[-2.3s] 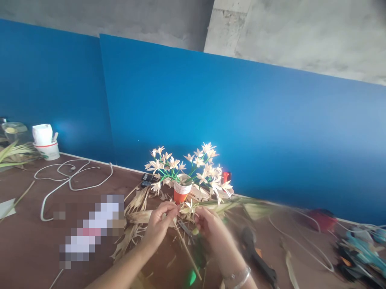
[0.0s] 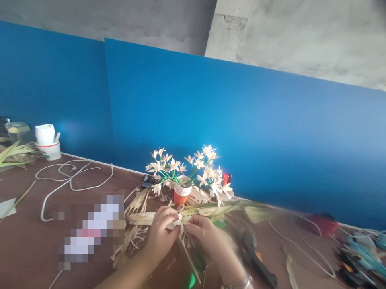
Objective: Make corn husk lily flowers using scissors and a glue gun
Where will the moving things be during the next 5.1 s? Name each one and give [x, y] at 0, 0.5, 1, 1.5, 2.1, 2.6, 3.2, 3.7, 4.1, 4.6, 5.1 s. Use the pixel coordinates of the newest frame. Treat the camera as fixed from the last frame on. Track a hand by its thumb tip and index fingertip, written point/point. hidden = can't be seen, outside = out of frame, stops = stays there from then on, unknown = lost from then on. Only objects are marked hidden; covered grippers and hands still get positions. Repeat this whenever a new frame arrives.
small corn husk lily flower: [179, 222] [179, 221] [190, 241] [185, 227] [183, 222] [189, 209] [185, 219] [176, 215] [177, 214] [175, 213] [174, 208]
dried corn husk with cut edge: [142, 218] [142, 218] [142, 218] [142, 218] [142, 218] [142, 218] [168, 224] [172, 228] [174, 227] [171, 232] [168, 227]
left hand: [176, 222]/[181, 222] [180, 221]/[182, 225] [185, 241]/[191, 246] [183, 228]/[187, 232] [184, 223]/[185, 224] [170, 204]/[171, 208] [149, 221]/[164, 209] [160, 216]/[169, 214] [167, 214]/[175, 213] [162, 220]/[167, 213] [146, 231]/[167, 208]
right hand: [187, 227]/[190, 234] [188, 222]/[190, 229] [188, 230]/[190, 233] [191, 223]/[194, 228] [190, 222]/[193, 227] [195, 212]/[198, 220] [193, 221]/[191, 227] [189, 223]/[184, 226] [185, 228]/[180, 226] [189, 223]/[182, 210] [191, 236]/[185, 234]

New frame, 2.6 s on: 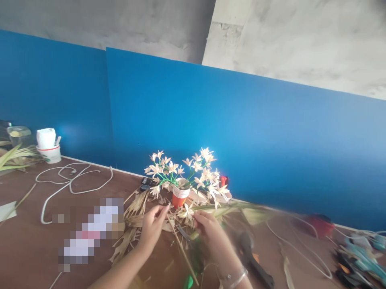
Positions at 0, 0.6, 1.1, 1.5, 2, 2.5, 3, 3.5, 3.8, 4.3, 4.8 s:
small corn husk lily flower: [188, 211] [184, 221] [174, 217] [175, 216] [173, 215] [172, 210] stops
dried corn husk with cut edge: [136, 221] [168, 227] [171, 231] [174, 229] [171, 234] [168, 229] [163, 222] [173, 222] [187, 220] [178, 199] [169, 192]
left hand: [169, 206]/[170, 210] [148, 224]/[163, 212] [159, 218]/[168, 216] [165, 216]/[174, 215] [161, 222]/[166, 215] [145, 233]/[166, 210] [144, 219]/[157, 216] [163, 244]/[178, 241] [161, 220]/[156, 215] [173, 195]/[169, 199] [171, 195]/[165, 203]
right hand: [193, 214]/[196, 222] [191, 223]/[190, 229] [187, 225]/[182, 228] [184, 230]/[179, 229] [187, 225]/[181, 213] [189, 238]/[183, 236] [187, 245]/[183, 252] [175, 228]/[182, 241] [186, 218]/[185, 229] [200, 258]/[193, 250] [209, 251]/[195, 243]

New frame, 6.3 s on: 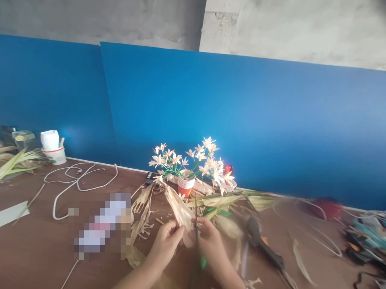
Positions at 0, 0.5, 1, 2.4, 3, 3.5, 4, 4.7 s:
dried corn husk with cut edge: [179, 209] [174, 215] [154, 199] [160, 200] [163, 200] [167, 200] [169, 202] [170, 202]
scissors: [197, 225] [196, 234] [190, 236] [185, 235] stops
left hand: [188, 226]/[188, 230] [189, 229]/[188, 231] [166, 205]/[166, 209] [174, 210]/[171, 214] [173, 207]/[171, 215] [175, 210]/[173, 216] stops
right hand: [187, 233]/[192, 223] [188, 232]/[191, 224] [183, 239]/[188, 244] [182, 244]/[183, 246] [186, 240]/[187, 249] [189, 247]/[192, 252] [189, 250]/[191, 251] [188, 250]/[191, 252]

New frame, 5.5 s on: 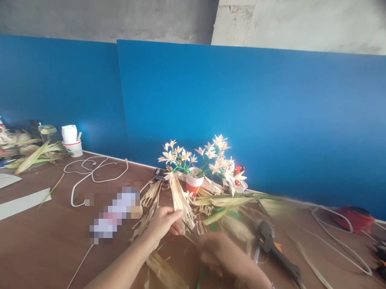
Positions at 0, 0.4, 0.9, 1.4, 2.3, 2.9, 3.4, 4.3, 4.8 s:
dried corn husk with cut edge: [180, 199] [175, 197] [177, 199] [175, 196] [173, 197] [170, 199] [169, 201] [167, 197] [164, 195]
left hand: [185, 209]/[181, 220] [181, 205]/[177, 219] [181, 206]/[176, 221] [181, 204]/[176, 221] [181, 206]/[179, 215] [178, 207]/[176, 212] [178, 208]/[177, 212] [178, 204]/[176, 213] [177, 202]/[177, 213]
right hand: [196, 257]/[201, 255] [197, 260]/[198, 259] [200, 263]/[199, 261] [200, 262]/[202, 258] [197, 256]/[197, 252] [198, 255]/[196, 251] [195, 253]/[195, 250] [193, 246]/[197, 250] [193, 251]/[197, 252]

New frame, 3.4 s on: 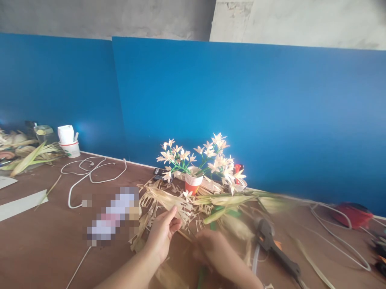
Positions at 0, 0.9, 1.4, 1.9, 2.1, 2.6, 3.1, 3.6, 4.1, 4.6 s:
dried corn husk with cut edge: [168, 201] [166, 196] [163, 195] [166, 196] [166, 196] [167, 196] [169, 196] [172, 196] [175, 197] [179, 200]
left hand: [177, 208]/[176, 211] [177, 204]/[175, 213] [176, 202]/[176, 213] [179, 205]/[178, 218] [179, 205]/[179, 218] [180, 206]/[177, 221] [180, 205]/[178, 220] [180, 205]/[178, 220] [181, 205]/[178, 222] [184, 209]/[177, 225]
right hand: [194, 252]/[195, 249] [192, 245]/[196, 249] [193, 251]/[196, 251] [191, 249]/[198, 252] [192, 250]/[197, 251] [192, 246]/[195, 248] [193, 249]/[196, 250] [193, 252]/[197, 251] [194, 256]/[200, 256] [197, 262]/[199, 256]

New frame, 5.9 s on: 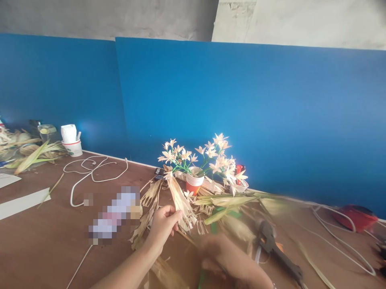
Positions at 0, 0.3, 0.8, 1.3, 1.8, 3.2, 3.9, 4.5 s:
right hand: [201, 266]/[200, 261] [200, 266]/[200, 261] [201, 262]/[204, 260] [204, 265]/[204, 259] [204, 263]/[207, 259] [201, 261]/[208, 256] [204, 257]/[205, 251] [201, 262]/[204, 255]

